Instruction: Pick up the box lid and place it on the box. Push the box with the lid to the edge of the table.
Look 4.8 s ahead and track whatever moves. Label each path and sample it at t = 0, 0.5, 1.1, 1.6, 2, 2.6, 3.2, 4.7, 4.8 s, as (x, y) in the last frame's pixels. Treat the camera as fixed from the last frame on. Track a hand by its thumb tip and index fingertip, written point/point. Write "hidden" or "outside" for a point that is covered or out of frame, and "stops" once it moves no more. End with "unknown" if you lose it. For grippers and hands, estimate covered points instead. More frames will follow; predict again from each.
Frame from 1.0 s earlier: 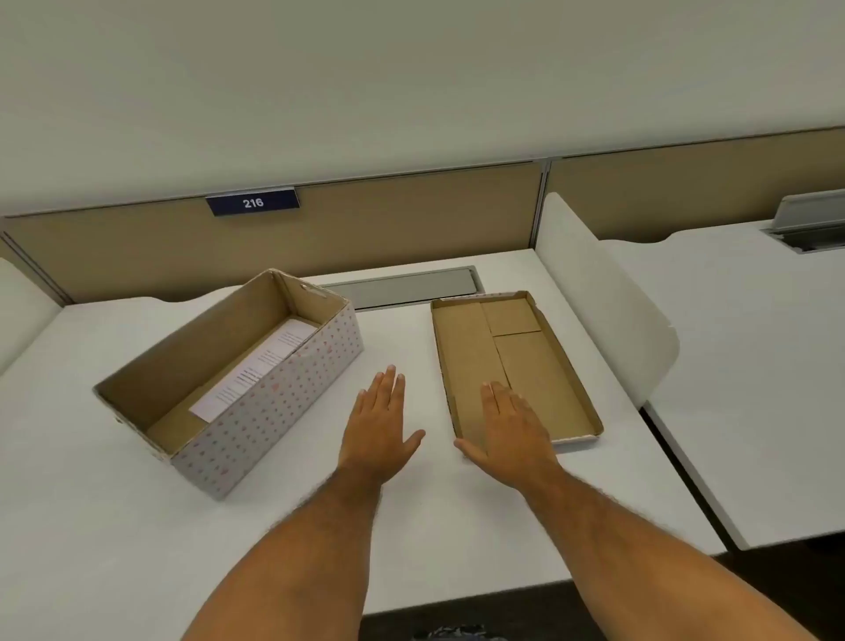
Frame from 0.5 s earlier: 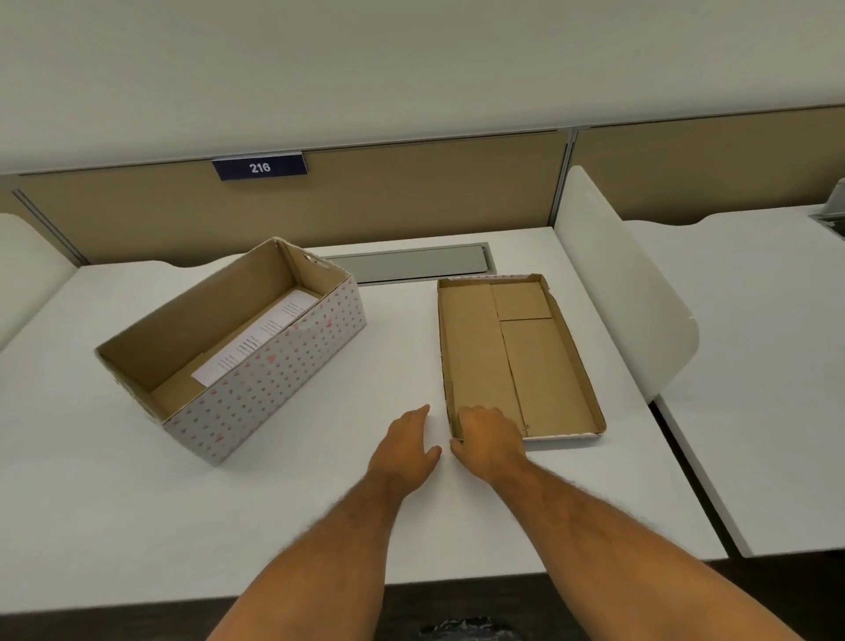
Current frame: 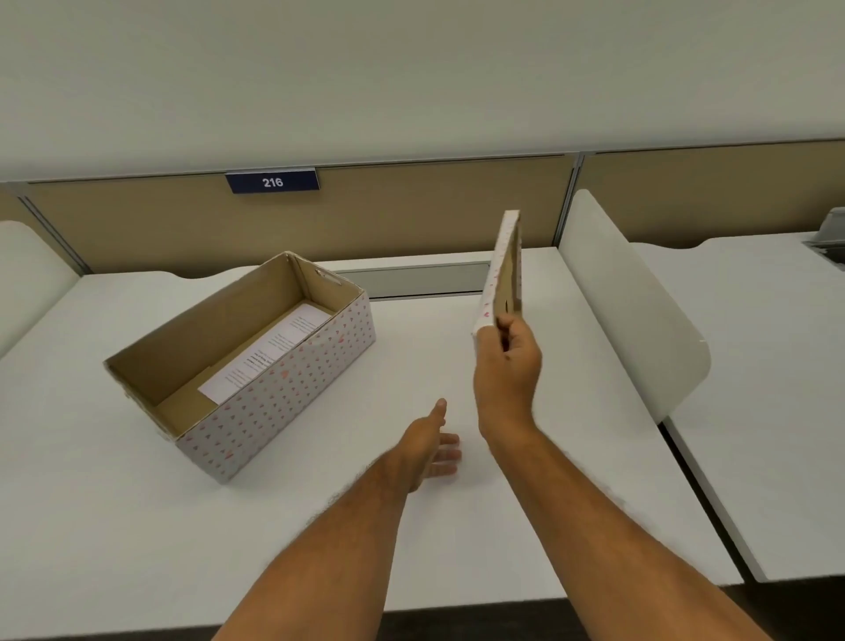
heart-patterned box lid: (502, 278) (437, 316) (241, 303) (213, 326) (211, 329) (225, 339) (242, 332) (259, 336) (260, 337)
heart-patterned cardboard box: (244, 363) (244, 363) (244, 363) (244, 363) (244, 363) (244, 363) (244, 363) (262, 365) (260, 366)
left hand: (443, 401)/(449, 425) (377, 333)/(384, 353) (195, 283)/(198, 273) (173, 309)/(181, 299) (171, 313)/(181, 303) (201, 304)/(207, 283) (222, 304)/(229, 283) (227, 306)/(212, 302) (226, 306)/(211, 302)
right hand: (486, 326)/(478, 326) (470, 312)/(470, 305) (240, 369)/(259, 394) (204, 397)/(228, 415) (194, 402)/(231, 410) (238, 346)/(299, 318) (258, 340)/(317, 312) (268, 337)/(328, 311) (274, 335)/(328, 316)

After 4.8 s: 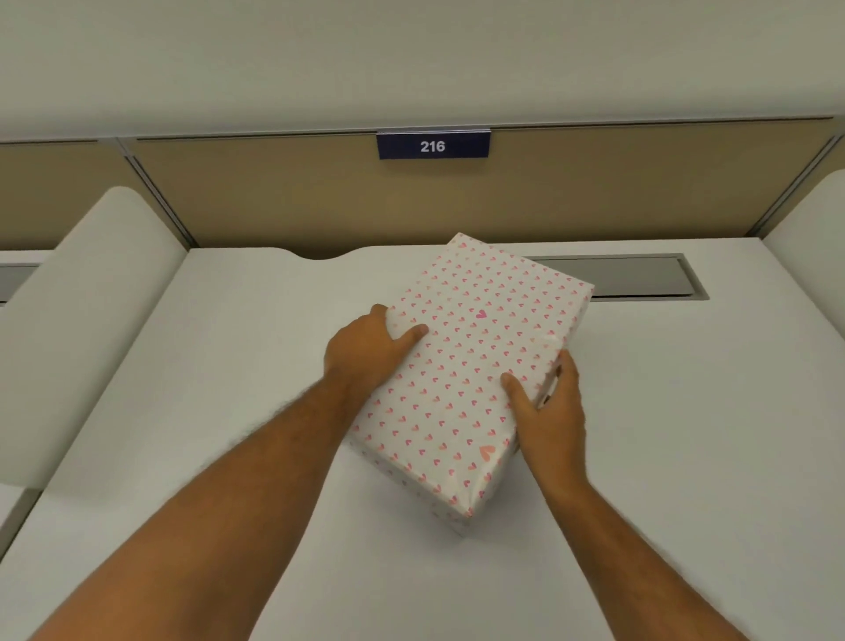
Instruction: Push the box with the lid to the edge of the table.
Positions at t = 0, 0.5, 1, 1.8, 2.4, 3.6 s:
heart-patterned box lid: (469, 367) (413, 356) (216, 314) (129, 301) (106, 294) (118, 254)
heart-patterned cardboard box: (466, 403) (401, 397) (223, 345) (146, 347) (134, 339) (139, 301)
left hand: (426, 325)/(385, 310) (358, 333)/(354, 313) (156, 314)/(160, 295) (83, 334)/(53, 299) (71, 382)/(66, 352) (88, 326)/(73, 298)
right hand: (502, 374)/(557, 346) (458, 357)/(493, 331) (259, 304)/(303, 275) (162, 326)/(199, 294) (128, 369)/(185, 316) (139, 316)/(188, 276)

